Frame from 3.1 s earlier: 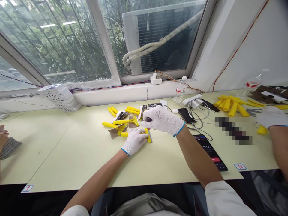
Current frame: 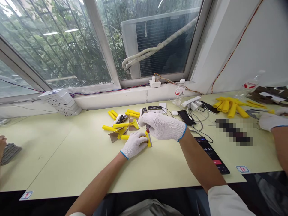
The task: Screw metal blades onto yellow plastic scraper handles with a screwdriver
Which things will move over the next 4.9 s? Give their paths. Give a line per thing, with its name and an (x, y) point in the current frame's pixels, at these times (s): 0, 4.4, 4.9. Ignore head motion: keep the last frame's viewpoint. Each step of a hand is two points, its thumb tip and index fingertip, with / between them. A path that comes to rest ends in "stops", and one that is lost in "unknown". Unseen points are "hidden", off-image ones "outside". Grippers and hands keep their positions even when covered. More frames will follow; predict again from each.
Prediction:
left hand: (146, 142)/(148, 142) (145, 150)/(150, 141) (145, 150)/(151, 141)

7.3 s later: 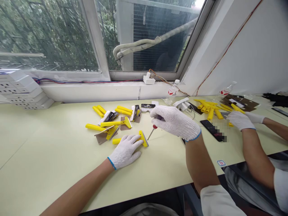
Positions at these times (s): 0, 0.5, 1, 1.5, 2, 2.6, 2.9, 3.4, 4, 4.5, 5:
red and purple screwdriver: (155, 127) (152, 127) (152, 128) (152, 128) (152, 129) (150, 128) (155, 129) (157, 127) (158, 122) (158, 120) (145, 133)
yellow scraper handle: (130, 140) (130, 140) (130, 140) (130, 140) (130, 140) (130, 140) (130, 139) (130, 140) (130, 140) (129, 139) (123, 138)
left hand: (139, 152)/(145, 143) (139, 152)/(145, 142) (139, 152)/(145, 142) (139, 152)/(145, 142) (139, 152)/(145, 142) (139, 152)/(145, 142) (140, 151)/(145, 142) (139, 151)/(145, 142) (139, 151)/(145, 142) (138, 148)/(143, 140) (131, 140)/(133, 136)
right hand: (154, 119)/(155, 119) (152, 120)/(152, 121) (147, 123)/(150, 122) unknown

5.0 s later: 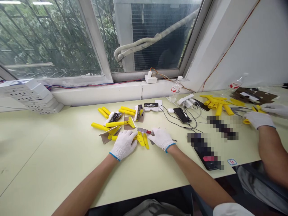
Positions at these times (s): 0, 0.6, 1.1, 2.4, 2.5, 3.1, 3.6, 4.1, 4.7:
red and purple screwdriver: (148, 132) (160, 124) (149, 134) (156, 128) (157, 127) (149, 131) (147, 143) (146, 138) (151, 139)
yellow scraper handle: (128, 138) (128, 137) (128, 137) (130, 137) (130, 137) (132, 138) (134, 141) (133, 143) (135, 144)
metal scraper blade: (151, 140) (162, 130) (163, 127) stops
yellow clamp plate: (146, 142) (146, 142) (149, 141) (156, 133) (157, 132) (139, 130) stops
left hand: (135, 140)/(137, 135) (133, 139)/(137, 131) (134, 139)/(137, 133) (135, 140)/(138, 136) (136, 140)/(138, 136) (136, 140)/(140, 136) (140, 145)/(141, 139) (137, 143)/(139, 142) (138, 146)/(142, 143)
right hand: (151, 133)/(157, 132) (159, 123)/(162, 128) (151, 135)/(157, 133) unknown

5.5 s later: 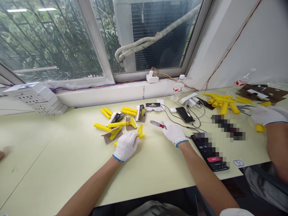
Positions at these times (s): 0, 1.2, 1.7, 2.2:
red and purple screwdriver: (161, 125) hidden (139, 149) (139, 149)
yellow scraper with blade: (123, 124) (125, 122) (123, 124) (139, 131)
cardboard backing card: (130, 126) (125, 120) (125, 120) (144, 131)
left hand: (137, 137)/(138, 136) (128, 130)/(125, 123) (127, 132)/(121, 122) (138, 141)/(142, 135)

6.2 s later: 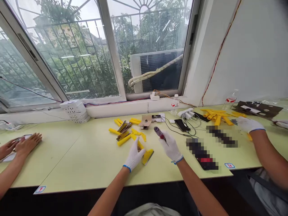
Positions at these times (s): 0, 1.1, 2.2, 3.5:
red and purple screwdriver: (162, 136) (169, 138) (165, 138) (155, 137)
yellow scraper with blade: (144, 152) (142, 157) stops
left hand: (144, 150)/(139, 138) (151, 159)/(153, 154) (151, 159)/(154, 155) (151, 159)/(153, 156)
right hand: (161, 138)/(158, 135) (176, 130)/(171, 131) (168, 129)/(161, 129) (158, 128)/(152, 129)

